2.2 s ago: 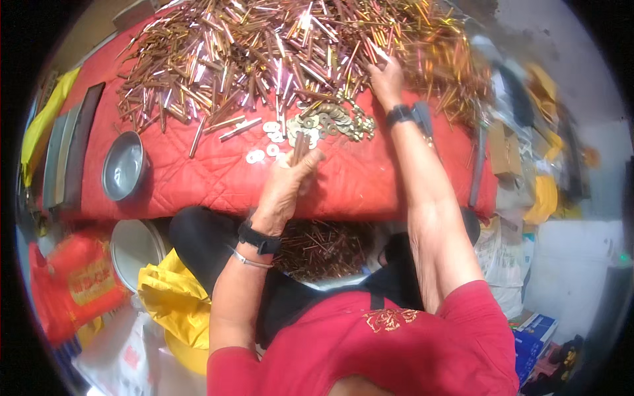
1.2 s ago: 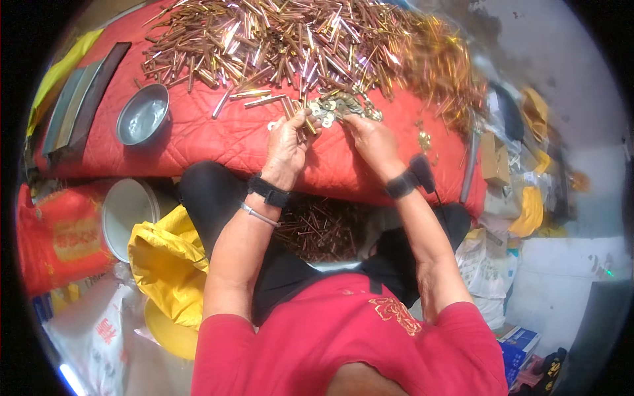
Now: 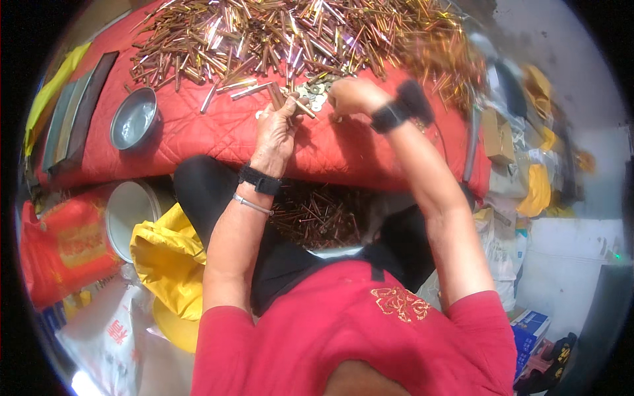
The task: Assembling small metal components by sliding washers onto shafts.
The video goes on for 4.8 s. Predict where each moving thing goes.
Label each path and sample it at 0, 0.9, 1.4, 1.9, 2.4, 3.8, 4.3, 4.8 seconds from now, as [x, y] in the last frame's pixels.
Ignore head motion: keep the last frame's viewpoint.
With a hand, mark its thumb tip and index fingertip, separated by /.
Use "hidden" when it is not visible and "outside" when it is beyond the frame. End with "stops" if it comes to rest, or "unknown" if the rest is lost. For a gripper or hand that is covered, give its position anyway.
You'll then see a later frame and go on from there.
bunch of copper-colored metal sleeves: [284, 99] [285, 101] [296, 111] [297, 104] [317, 106] [331, 112] [330, 113] hidden
left hand: [291, 96]/[294, 93] [298, 102]/[296, 96] [313, 115]/[310, 109] [300, 105]/[310, 114] [332, 115]/[333, 125] [342, 124]/[341, 139] [341, 124]/[341, 140] unknown
right hand: [337, 108]/[338, 106] [336, 119]/[332, 112] [327, 95]/[328, 88] [373, 106]/[371, 103] [352, 106]/[348, 98] [363, 105]/[360, 88] [357, 112]/[356, 94] [357, 113]/[359, 94]

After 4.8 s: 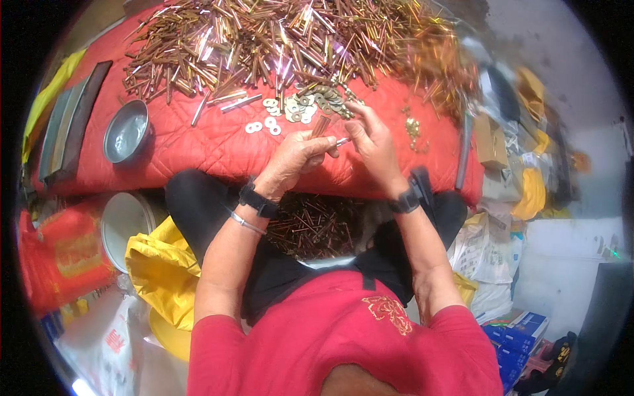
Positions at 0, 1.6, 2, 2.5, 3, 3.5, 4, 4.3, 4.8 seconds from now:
bunch of copper-colored metal sleeves: hidden hidden [292, 112] [285, 107] [293, 109] [322, 126] [322, 135] [316, 128] [300, 125]
brass-colored bolt shaft: hidden hidden [370, 135] [339, 152] [333, 154] [350, 126] [341, 144] hidden hidden
flat metal washer: hidden hidden [333, 148] [332, 149] [328, 139] [346, 121] hidden hidden hidden
right hand: [349, 125]/[351, 105] [383, 74]/[383, 69] [377, 139]/[382, 139] [346, 155]/[347, 152] [342, 152]/[334, 151] [359, 130]/[351, 119] [350, 148]/[344, 143] [337, 108]/[335, 107] [361, 112]/[369, 112]

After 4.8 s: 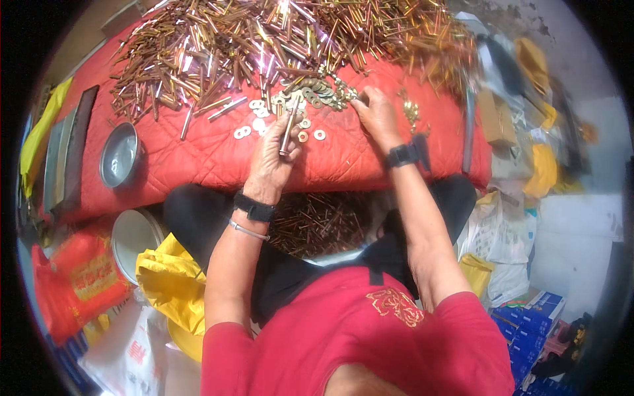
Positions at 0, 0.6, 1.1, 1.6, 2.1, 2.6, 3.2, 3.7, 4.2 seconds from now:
bunch of copper-colored metal sleeves: [289, 124] [312, 120] [320, 126] [321, 125] [318, 127] [320, 127] [320, 129] [318, 132] [341, 163]
left hand: [284, 114]/[298, 117] [316, 122]/[319, 131] [323, 130]/[322, 140] [325, 132]/[324, 141] [320, 132]/[322, 140] [323, 132]/[324, 141] [321, 134]/[323, 143] [319, 135]/[321, 145] [341, 167]/[339, 159]
right hand: [354, 101]/[363, 100] [341, 114]/[336, 107] [340, 118]/[346, 128] [337, 111]/[331, 97] [337, 114]/[333, 93] [336, 118]/[335, 94] [341, 121]/[337, 102] [340, 122]/[329, 106] [356, 125]/[351, 131]

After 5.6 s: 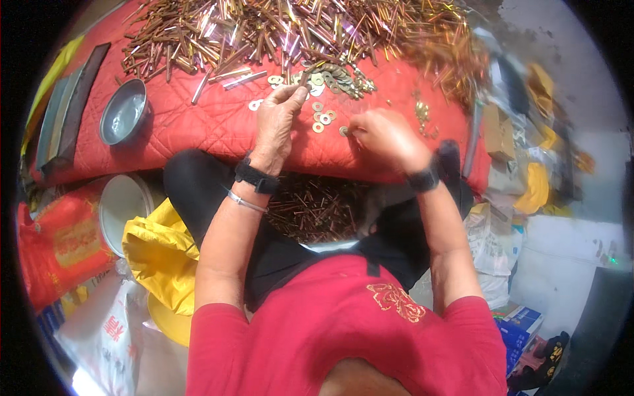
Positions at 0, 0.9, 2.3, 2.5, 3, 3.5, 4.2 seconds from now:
bunch of copper-colored metal sleeves: [301, 83] [334, 108] [322, 113] [302, 108] [338, 104] [344, 116] [347, 113]
brass-colored bolt shaft: [352, 138] [358, 105] hidden hidden hidden hidden hidden
flat metal washer: [344, 131] [353, 100] hidden hidden hidden hidden hidden
left hand: [301, 90]/[303, 88] [325, 105]/[331, 107] [324, 109]/[328, 118] [292, 90]/[306, 101] [330, 113]/[332, 111] [337, 118]/[335, 120] [337, 119]/[336, 119]
right hand: [356, 131]/[354, 129] [367, 107]/[359, 95] [343, 93]/[338, 88] [387, 93]/[388, 90] [363, 101]/[359, 96] [359, 107]/[357, 111] [360, 100]/[360, 79]

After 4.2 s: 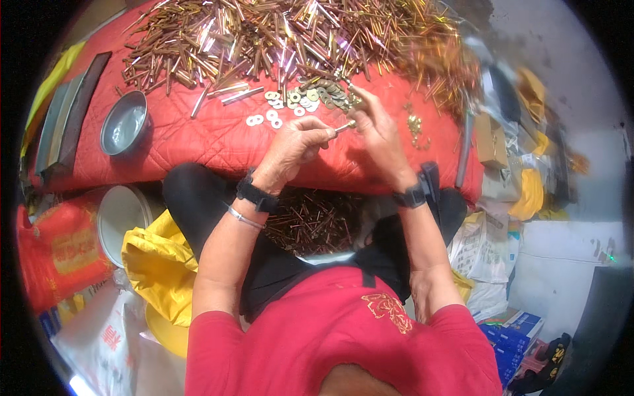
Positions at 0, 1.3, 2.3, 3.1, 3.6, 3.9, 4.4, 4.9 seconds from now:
bunch of copper-colored metal sleeves: [342, 128] [341, 137] [344, 176] hidden hidden hidden hidden hidden
pair of copper-colored metal sleeves: [237, 92] [237, 92] [237, 92] [238, 90] [282, 104] [280, 103] [293, 106] [297, 103]
brass-colored bolt shaft: hidden hidden hidden [376, 114] [332, 130] [340, 153] [344, 148] hidden
flat metal washer: hidden hidden hidden hidden [325, 129] [334, 145] [342, 144] hidden
left hand: [332, 133]/[331, 134] [333, 137]/[334, 138] [331, 158]/[333, 147] [243, 95]/[238, 94] [279, 101]/[282, 95] [281, 100]/[282, 94] [292, 102]/[296, 95] [298, 112]/[302, 108]
right hand: [355, 115]/[354, 94] [353, 121]/[351, 103] [363, 135]/[358, 136] [387, 119]/[388, 113] [339, 135]/[338, 131] [344, 139]/[344, 138] [348, 149]/[350, 145] [338, 133]/[339, 130]

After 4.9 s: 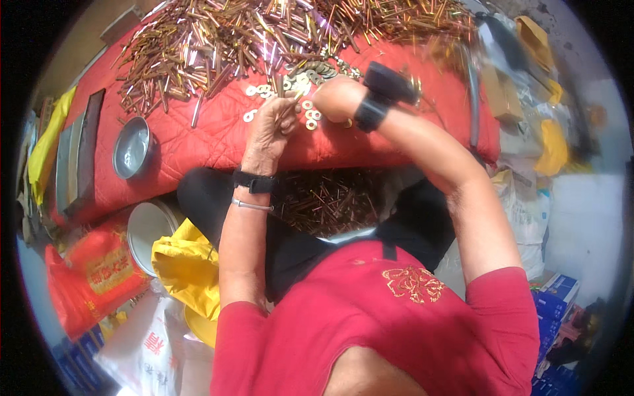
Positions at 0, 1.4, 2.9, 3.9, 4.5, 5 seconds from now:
pair of copper-colored metal sleeves: [287, 91] [326, 119] [284, 99] [309, 99] [315, 102] [319, 104]
left hand: [290, 99]/[295, 94] [325, 127]/[322, 129] [281, 100]/[293, 101] [317, 106]/[326, 114] [321, 109]/[327, 120] [325, 110]/[330, 121]
right hand: [338, 111]/[338, 108] [356, 134]/[345, 124] [354, 83]/[355, 79] [338, 94]/[333, 92] [338, 86]/[331, 72] [334, 95]/[328, 77]

